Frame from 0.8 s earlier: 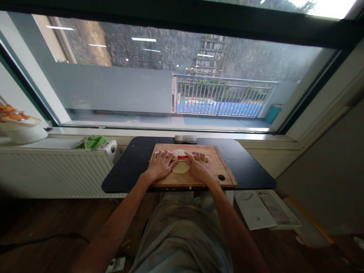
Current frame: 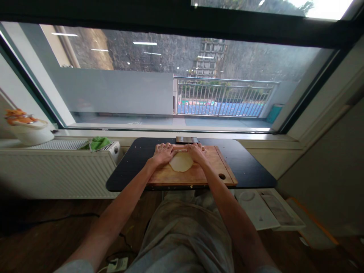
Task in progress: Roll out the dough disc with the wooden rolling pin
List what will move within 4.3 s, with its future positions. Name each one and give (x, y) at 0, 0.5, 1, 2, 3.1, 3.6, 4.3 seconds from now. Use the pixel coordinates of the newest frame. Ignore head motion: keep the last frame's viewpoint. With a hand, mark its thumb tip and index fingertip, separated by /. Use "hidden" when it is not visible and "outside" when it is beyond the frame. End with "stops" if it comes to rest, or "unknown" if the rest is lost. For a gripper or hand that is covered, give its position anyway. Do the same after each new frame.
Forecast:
left hand: (176, 151)/(174, 148) (177, 155)/(176, 152) (179, 146)/(177, 148) (172, 146)/(171, 152) (171, 147)/(170, 152) (168, 146)/(169, 150) (168, 148)/(170, 152)

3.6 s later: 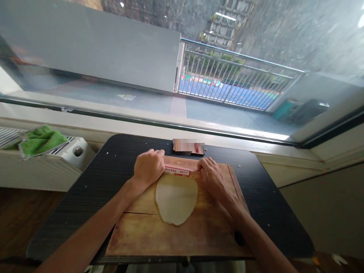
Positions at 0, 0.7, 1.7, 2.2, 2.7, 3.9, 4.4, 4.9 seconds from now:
wooden rolling pin: (176, 170) (179, 170) (179, 173) (176, 183) (177, 177) (174, 184) (177, 171) (172, 194)
left hand: (159, 155)/(161, 161) (160, 160)/(162, 166) (152, 145)/(152, 146) (154, 145)/(154, 147) stops
right hand: (202, 168)/(199, 172) (175, 159)/(173, 153) (173, 161)/(174, 149) (169, 181)/(171, 160) (169, 168)/(171, 156) (164, 183)/(167, 162) (170, 157)/(169, 147) (160, 204)/(163, 177)

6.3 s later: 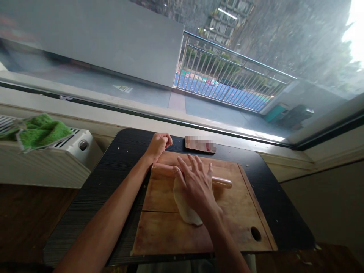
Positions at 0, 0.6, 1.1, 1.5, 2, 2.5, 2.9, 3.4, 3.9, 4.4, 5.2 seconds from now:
wooden rolling pin: (192, 176) (189, 191) (189, 186) (189, 196) (189, 189) (188, 184) (187, 194) (189, 188) (189, 198) (188, 188) (188, 194)
right hand: (175, 169)/(176, 158) (171, 194)/(173, 174) (171, 190)/(172, 172) (170, 204)/(172, 179) (171, 192)/(173, 176) (170, 187)/(172, 170) (172, 204)/(171, 182) (177, 192)/(178, 173) (185, 205)/(184, 186) (179, 183)/(183, 171) (179, 184)/(183, 171)

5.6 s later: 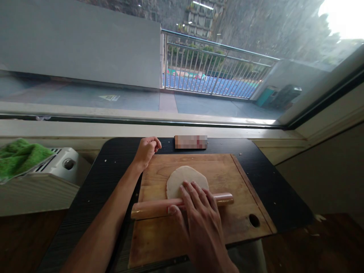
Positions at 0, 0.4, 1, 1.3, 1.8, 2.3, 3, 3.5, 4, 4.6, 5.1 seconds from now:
wooden rolling pin: (183, 205) (183, 210) (182, 209) (182, 209) (182, 205) (183, 210) (184, 212) (182, 194) (183, 208) (181, 191) (182, 202)
right hand: (176, 204)/(177, 186) (173, 211)/(175, 187) (174, 204)/(173, 187) (174, 206)/(173, 188) (172, 197)/(172, 182) (171, 209)/(174, 188) (173, 213)/(177, 192) (169, 180)/(174, 167) (172, 210)/(176, 181) (167, 182)/(174, 161) (192, 205)/(183, 184)

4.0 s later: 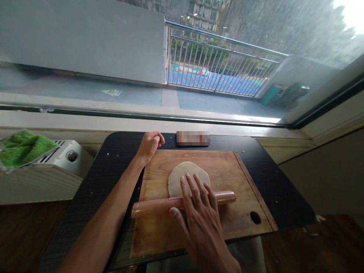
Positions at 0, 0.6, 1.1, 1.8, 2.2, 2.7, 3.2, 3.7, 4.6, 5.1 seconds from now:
wooden rolling pin: (184, 203) (183, 187) (183, 197) (203, 155) (197, 159) (202, 156) (203, 155) (201, 164) (199, 179) (200, 179)
flat dough disc: (188, 186) (188, 186) (188, 186) (188, 186) (196, 193) (195, 182) (203, 187) (196, 188) stops
left hand: (160, 141)/(163, 143) (160, 141)/(163, 143) (160, 141)/(163, 143) (174, 149)/(175, 154) (197, 178)/(192, 165) (187, 157)/(184, 160) (190, 168)/(187, 166) (172, 133)/(174, 146) stops
right hand: (174, 205)/(178, 177) (169, 178)/(176, 157) (193, 201)/(185, 180) (225, 175)/(223, 169) (223, 176)/(221, 171) (227, 175)/(224, 169) (227, 174)/(223, 170) (226, 179)/(222, 175) (196, 164)/(194, 151) (195, 162)/(196, 149)

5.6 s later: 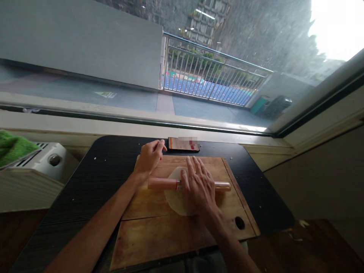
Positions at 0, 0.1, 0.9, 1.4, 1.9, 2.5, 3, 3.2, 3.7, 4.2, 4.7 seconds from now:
wooden rolling pin: (189, 185) (191, 190) (188, 178) (187, 171) (189, 190) (189, 173) (188, 178) (187, 170) (188, 180) (187, 170) (187, 182)
right hand: (184, 171)/(186, 157) (184, 175)/(187, 161) (182, 160)/(186, 148) (182, 149)/(183, 141) (179, 181)/(181, 163) (179, 152)/(182, 142) (178, 166)/(179, 151) (178, 150)/(179, 138) (176, 168)/(177, 153) (176, 156)/(174, 141) (176, 176)/(172, 156)

